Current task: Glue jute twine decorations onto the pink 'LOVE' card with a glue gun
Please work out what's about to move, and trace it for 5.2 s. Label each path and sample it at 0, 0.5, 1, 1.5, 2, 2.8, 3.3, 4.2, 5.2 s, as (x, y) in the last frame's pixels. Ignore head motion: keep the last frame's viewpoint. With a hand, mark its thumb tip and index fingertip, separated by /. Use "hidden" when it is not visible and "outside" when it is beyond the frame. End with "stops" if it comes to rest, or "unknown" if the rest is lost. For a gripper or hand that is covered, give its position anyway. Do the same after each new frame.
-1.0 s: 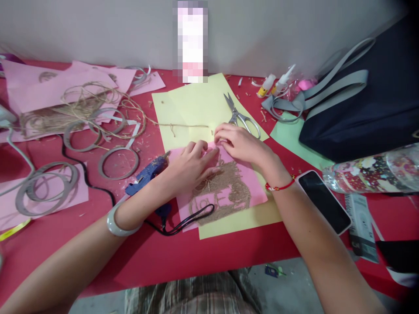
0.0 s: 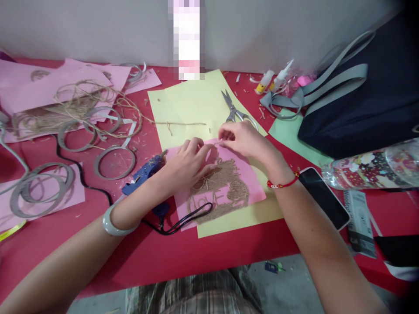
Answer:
left hand: (215, 164)/(213, 151) (219, 166)/(216, 146) (218, 165)/(216, 143) (220, 165)/(217, 142) (219, 169)/(220, 151) (219, 167)/(218, 151) (220, 165)/(217, 145) stops
right hand: (220, 142)/(217, 144) (223, 143)/(217, 146) (221, 135)/(213, 135) (221, 136)/(215, 136) (223, 137)/(218, 135) (220, 139)/(218, 135) (220, 138)/(218, 135) (222, 144)/(223, 141) (221, 146)/(222, 145)

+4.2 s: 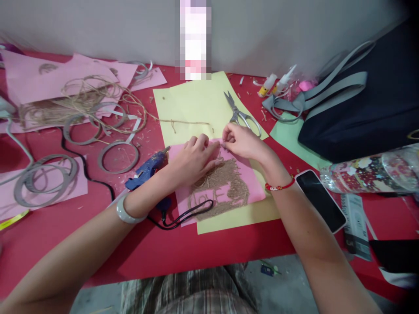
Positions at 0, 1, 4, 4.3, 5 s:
blue hot glue gun: (148, 170) (148, 170) (127, 188) (262, 137) (232, 143)
small jute twine loop: (219, 143) (220, 143) (211, 144) stops
right hand: (224, 143)/(225, 141) (222, 145)/(224, 144) (134, 221)/(143, 185) (269, 152)/(243, 151) (229, 146)/(221, 157)

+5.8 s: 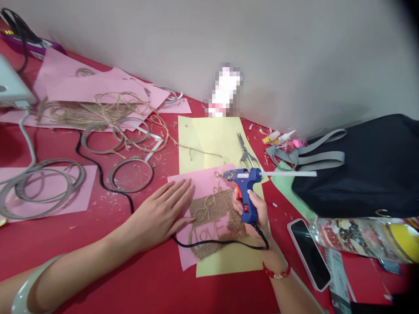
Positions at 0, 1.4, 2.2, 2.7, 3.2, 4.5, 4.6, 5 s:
blue hot glue gun: (245, 183) hidden hidden (245, 183) (268, 193) (150, 157) (149, 160) (146, 171)
left hand: (192, 219)/(194, 188) (191, 219)/(195, 189) (190, 219)/(196, 189) (190, 218)/(196, 192) (192, 227)/(201, 199) (145, 197)/(152, 187) unknown

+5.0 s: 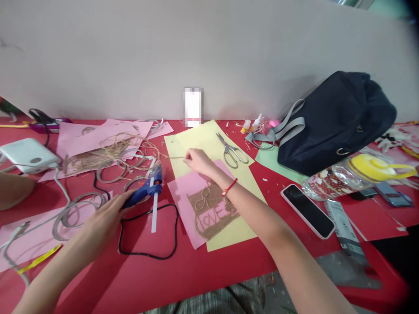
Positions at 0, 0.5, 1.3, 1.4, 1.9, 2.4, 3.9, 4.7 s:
pink LOVE card with twine design: (208, 205) (208, 205) (215, 211) stops
short piece of jute twine: (185, 160) (229, 163) (224, 178) (225, 175) (223, 175) stops
left hand: (120, 206)/(138, 190) (186, 215)/(195, 196) (217, 204)/(218, 195) (215, 188)/(214, 185) (222, 180)/(222, 187) (209, 188)/(213, 182) (215, 186)/(217, 180) (214, 193)/(220, 186)
right hand: (186, 159)/(187, 161) (229, 164)/(229, 155) (222, 178)/(225, 178) (222, 175)/(225, 176) (223, 174)/(225, 174) (220, 172)/(223, 175) (221, 174)/(221, 178) (225, 175)/(222, 180)

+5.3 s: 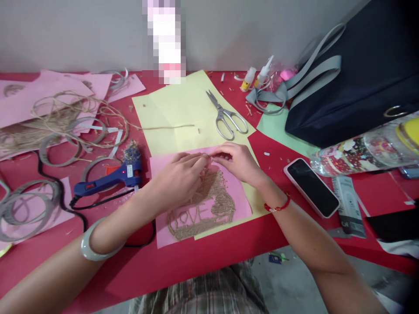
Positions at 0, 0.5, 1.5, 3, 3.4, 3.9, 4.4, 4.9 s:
left hand: (200, 173)/(209, 167) (195, 170)/(209, 163) (196, 172)/(207, 164) (194, 171)/(206, 163) (194, 170)/(206, 163) (193, 170)/(206, 164) (175, 142)/(185, 135) (150, 124)/(140, 118)
right hand: (213, 159)/(208, 158) (209, 156)/(215, 155) (209, 156)/(216, 158) (214, 154)/(218, 155) (211, 155)/(218, 156) (207, 156)/(218, 158) (215, 152)/(220, 156) (217, 144)/(219, 145)

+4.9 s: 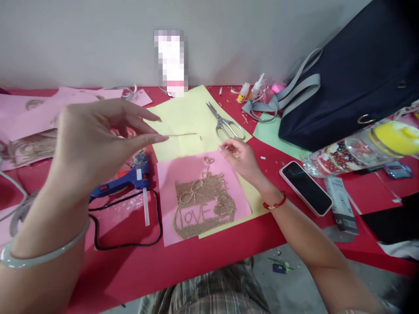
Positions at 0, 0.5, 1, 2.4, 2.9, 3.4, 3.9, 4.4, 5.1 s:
left hand: (164, 132)/(155, 127) (174, 140)/(173, 137) (183, 145)/(183, 146) (161, 131)/(156, 128) (166, 133)/(165, 131) (214, 182)/(210, 190) (213, 159)/(213, 150) (214, 153)/(215, 160) (192, 134)/(188, 140)
right hand: (218, 149)/(219, 150) (194, 154)/(196, 155) (191, 159)/(187, 140) (216, 146)/(217, 148) (212, 147)/(216, 149) (212, 145)/(217, 149) (208, 145)/(213, 148) (215, 139)/(219, 144) (258, 114)/(258, 114)

